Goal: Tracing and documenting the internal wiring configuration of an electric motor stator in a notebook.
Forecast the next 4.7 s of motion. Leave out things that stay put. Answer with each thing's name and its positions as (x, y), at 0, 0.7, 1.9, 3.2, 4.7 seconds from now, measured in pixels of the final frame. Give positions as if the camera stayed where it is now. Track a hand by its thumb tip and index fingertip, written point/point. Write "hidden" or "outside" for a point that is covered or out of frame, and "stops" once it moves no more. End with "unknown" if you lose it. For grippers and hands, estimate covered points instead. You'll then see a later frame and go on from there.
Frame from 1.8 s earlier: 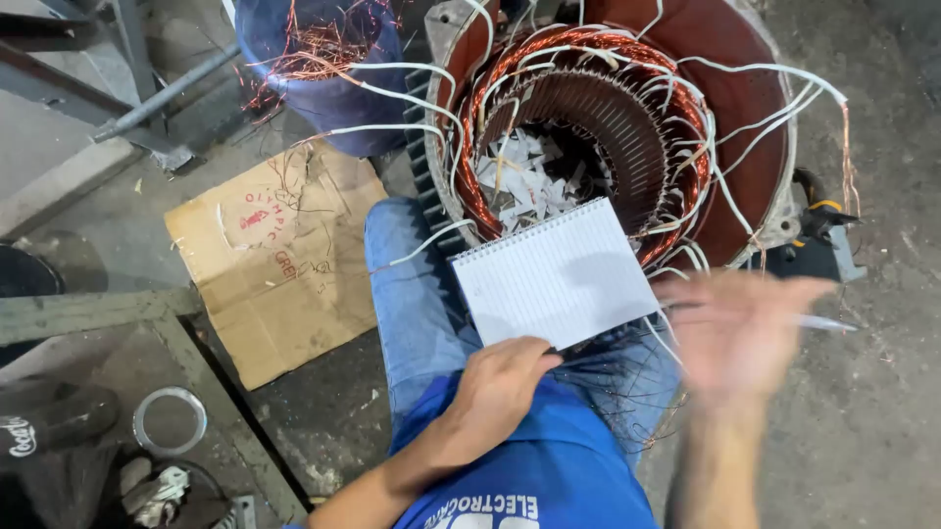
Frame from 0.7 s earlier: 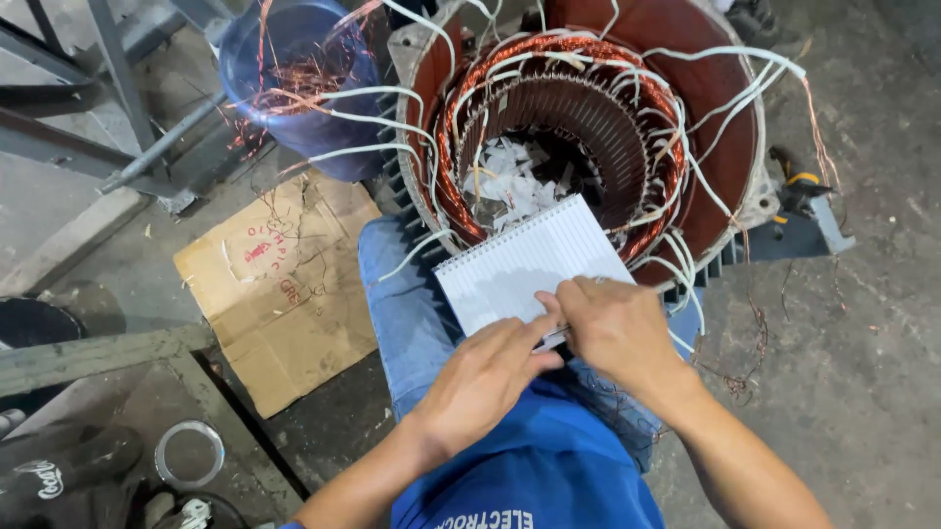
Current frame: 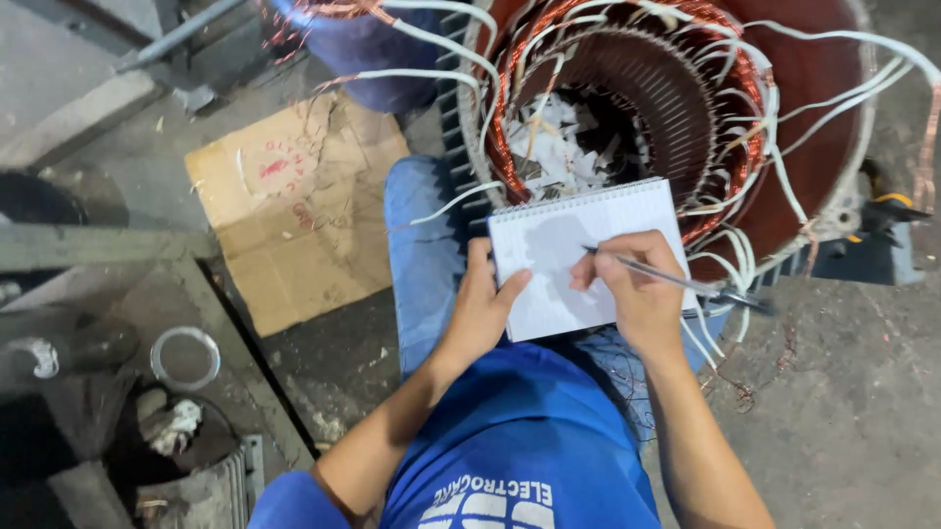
clear ballpoint pen with black cap: (676, 279) (616, 289) (606, 287) (613, 290) (637, 285)
left hand: (528, 270)/(508, 252) (521, 270)/(525, 257) (516, 268)/(528, 256) (516, 268)/(527, 254) (535, 283)/(520, 247)
right hand: (601, 252)/(603, 245) (548, 247)/(574, 278) (550, 246)/(570, 275) (558, 246)/(577, 275) (578, 241)/(595, 267)

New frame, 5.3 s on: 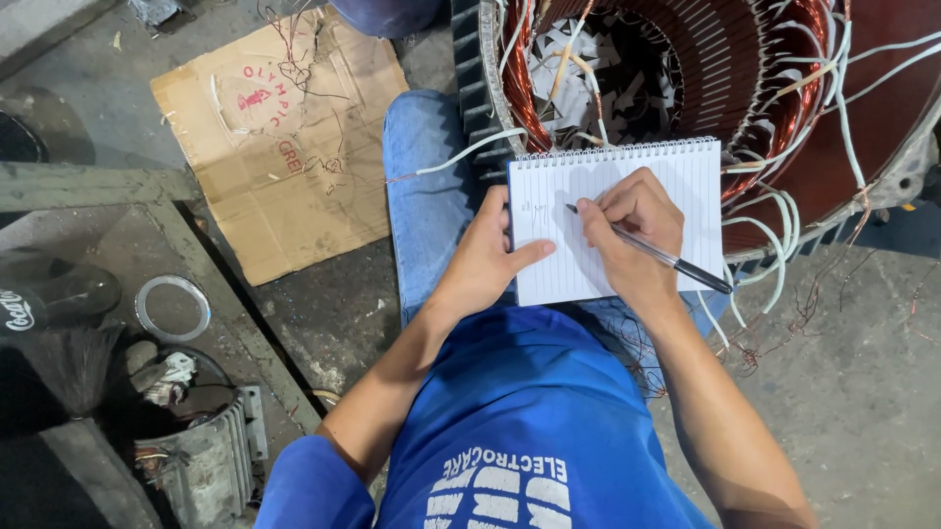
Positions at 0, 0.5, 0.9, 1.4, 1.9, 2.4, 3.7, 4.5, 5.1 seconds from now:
clear ballpoint pen with black cap: (650, 248) (661, 256) (647, 247) (654, 248) (655, 248) (657, 250) (678, 253) stops
right hand: (585, 197)/(609, 227) (592, 208)/(616, 240) (583, 199)/(606, 229) (593, 196)/(616, 228) (594, 196)/(617, 228) (596, 194)/(619, 227) (611, 209)/(632, 233) (621, 207)/(637, 237) (627, 202)/(643, 234)

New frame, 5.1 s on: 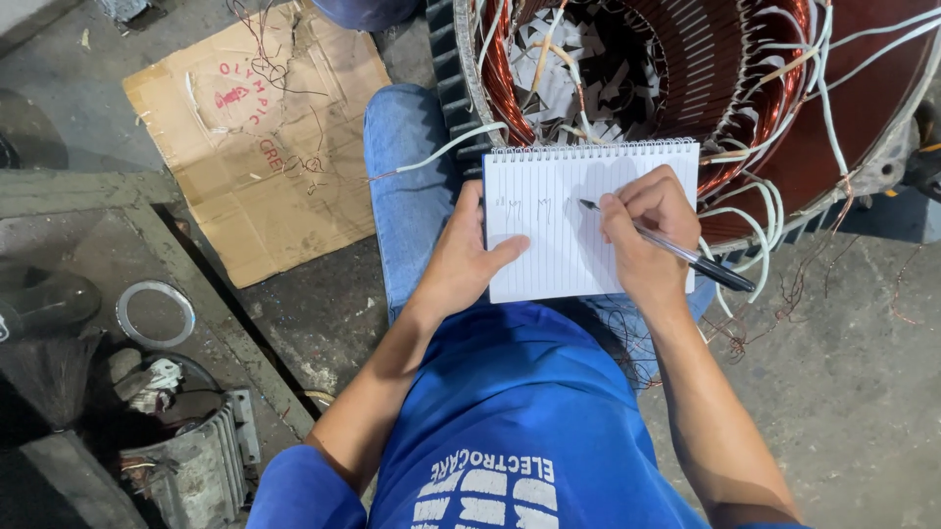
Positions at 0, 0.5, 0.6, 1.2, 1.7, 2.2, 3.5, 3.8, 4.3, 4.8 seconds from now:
right hand: (610, 192)/(626, 225) (605, 191)/(622, 225) (606, 189)/(622, 223) (612, 190)/(629, 220) (615, 190)/(630, 223) (606, 206)/(628, 234) (624, 204)/(637, 226) (620, 201)/(632, 224) (627, 205)/(637, 229) (629, 199)/(637, 225)

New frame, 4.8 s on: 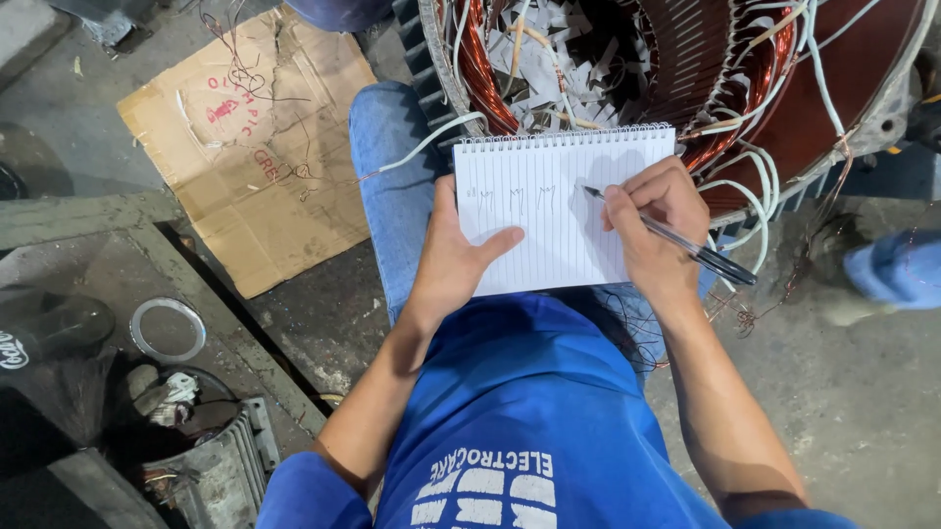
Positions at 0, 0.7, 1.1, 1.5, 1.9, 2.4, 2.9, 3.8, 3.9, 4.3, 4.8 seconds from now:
clear ballpoint pen with black cap: (670, 235) (673, 236) (668, 234) (724, 236) (698, 241) (684, 240) (697, 244) (691, 240) (687, 236) (696, 242) (688, 240)
right hand: (617, 183)/(627, 210) (620, 182)/(630, 211) (618, 180)/(629, 209) (677, 178)/(685, 206) (633, 196)/(652, 221) (629, 192)/(641, 219) (636, 197)/(652, 228) (635, 191)/(648, 223) (634, 188)/(646, 219) (643, 190)/(654, 223) (640, 188)/(648, 218)

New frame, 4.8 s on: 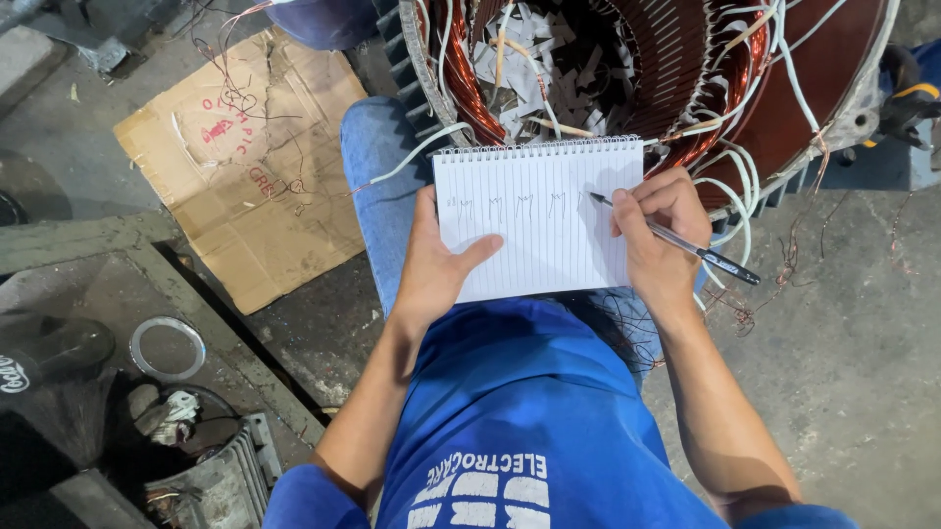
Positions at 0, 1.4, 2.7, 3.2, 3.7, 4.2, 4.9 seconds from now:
clear ballpoint pen with black cap: (675, 238) (675, 240) (512, 299) (545, 292) (590, 286) (631, 281) (678, 258)
left hand: (510, 241)/(469, 195) (503, 241)/(463, 196) (476, 245)/(454, 204) stops
right hand: (625, 189)/(635, 218) (621, 189)/(637, 223) (477, 275)/(487, 274) (514, 265)/(523, 262) (561, 251)/(570, 248) (602, 244)/(613, 243) (641, 217)/(641, 225)

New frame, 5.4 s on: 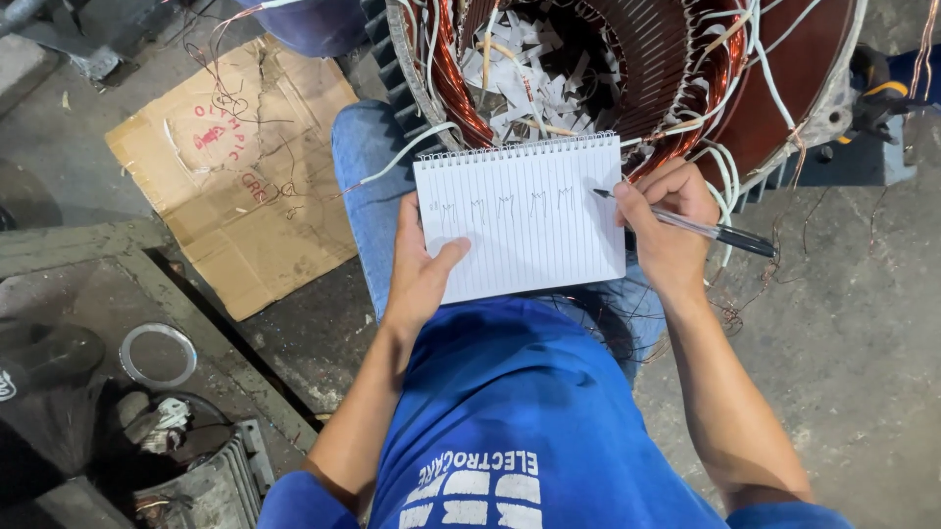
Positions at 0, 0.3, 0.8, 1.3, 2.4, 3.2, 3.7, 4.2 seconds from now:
clear ballpoint pen with black cap: (685, 222) (675, 220) (685, 219) (688, 220) (690, 221) (687, 221) (775, 230) (768, 255)
right hand: (620, 177)/(643, 204) (610, 180)/(635, 204) (620, 178)/(644, 205) (621, 178)/(644, 207) (630, 176)/(650, 205) (629, 176)/(650, 204) (758, 168)/(745, 200) (780, 217)/(699, 227)

